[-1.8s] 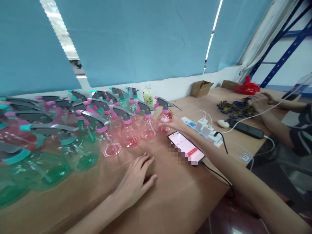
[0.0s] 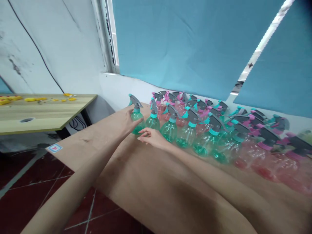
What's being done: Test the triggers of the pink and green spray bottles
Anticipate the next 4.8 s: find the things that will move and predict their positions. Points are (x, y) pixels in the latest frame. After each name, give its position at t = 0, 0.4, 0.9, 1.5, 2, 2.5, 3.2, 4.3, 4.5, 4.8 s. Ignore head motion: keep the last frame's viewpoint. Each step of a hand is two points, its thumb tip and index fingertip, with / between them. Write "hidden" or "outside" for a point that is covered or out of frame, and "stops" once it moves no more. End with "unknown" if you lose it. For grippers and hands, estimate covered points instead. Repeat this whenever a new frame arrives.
green spray bottle: (136, 119) (133, 125) (195, 180) outside outside outside outside outside outside outside
left hand: (142, 118)/(136, 111) (139, 126)/(131, 119) (205, 194)/(191, 164) outside/(292, 189) (255, 207)/(251, 179) (252, 204)/(247, 178) (253, 203)/(246, 179) (254, 204)/(247, 181) stops
right hand: (138, 140)/(138, 135) (143, 141)/(143, 138) (187, 178)/(187, 147) (304, 194)/(295, 170) (304, 181)/(291, 161) (308, 182)/(305, 174) (301, 180)/(285, 155) (301, 181)/(302, 166) (303, 181)/(300, 167) (300, 180)/(297, 176)

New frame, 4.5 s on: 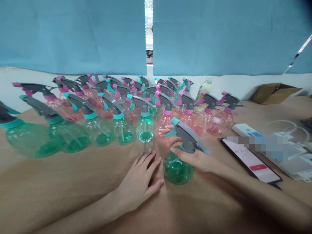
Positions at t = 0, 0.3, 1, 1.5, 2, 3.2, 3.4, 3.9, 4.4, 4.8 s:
right hand: (173, 149)/(169, 137) (172, 149)/(169, 146) (179, 151)/(172, 141) (178, 150)/(175, 147) (175, 149)/(165, 131) (175, 150)/(164, 130) (176, 150)/(165, 129) (179, 150)/(166, 134) (178, 148)/(174, 147) (178, 149)/(170, 143)

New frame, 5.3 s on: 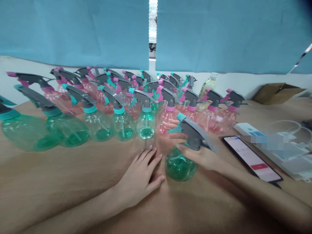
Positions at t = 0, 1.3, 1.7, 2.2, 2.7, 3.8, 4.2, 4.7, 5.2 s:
right hand: (178, 146)/(165, 128) (179, 146)/(166, 132) (179, 143)/(166, 128) (182, 148)/(171, 134) (181, 145)/(180, 142) (179, 146)/(167, 126) (178, 146)/(165, 127) (180, 148)/(164, 133) (181, 149)/(173, 134)

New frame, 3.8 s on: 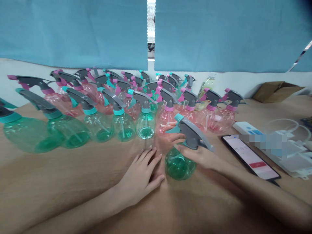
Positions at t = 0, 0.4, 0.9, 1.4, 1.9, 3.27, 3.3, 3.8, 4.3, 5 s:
green spray bottle: (182, 155) (182, 155) (182, 155) (182, 155) (182, 155) (177, 155) (176, 155) (114, 172) (20, 191) (19, 140)
right hand: (178, 147)/(166, 127) (177, 146)/(164, 128) (178, 148)/(163, 134) (180, 149)/(172, 134) (181, 147)/(183, 145) (168, 145)/(162, 138) (166, 145)/(160, 137) (44, 194)/(44, 157) outside outside

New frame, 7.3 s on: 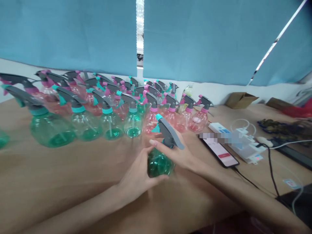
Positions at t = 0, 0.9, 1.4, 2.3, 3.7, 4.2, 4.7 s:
green spray bottle: (161, 156) (159, 150) (160, 151) (160, 151) hidden (159, 150) (159, 151)
left hand: (167, 176)/(157, 145) (138, 168)/(140, 149) (137, 167)/(139, 151) (130, 161)/(135, 163) (133, 162)/(136, 153) stops
right hand: (152, 143)/(154, 130) (154, 139)/(153, 137) (153, 141)/(144, 127) (154, 142)/(146, 129) unknown

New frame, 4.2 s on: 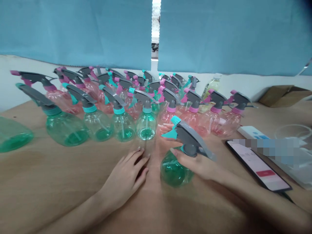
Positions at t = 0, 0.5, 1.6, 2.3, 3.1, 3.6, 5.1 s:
right hand: (174, 151)/(164, 134) (174, 150)/(165, 141) (174, 150)/(166, 152) (175, 150)/(169, 156) (173, 151)/(162, 131) (173, 149)/(165, 134) (177, 151)/(170, 150)

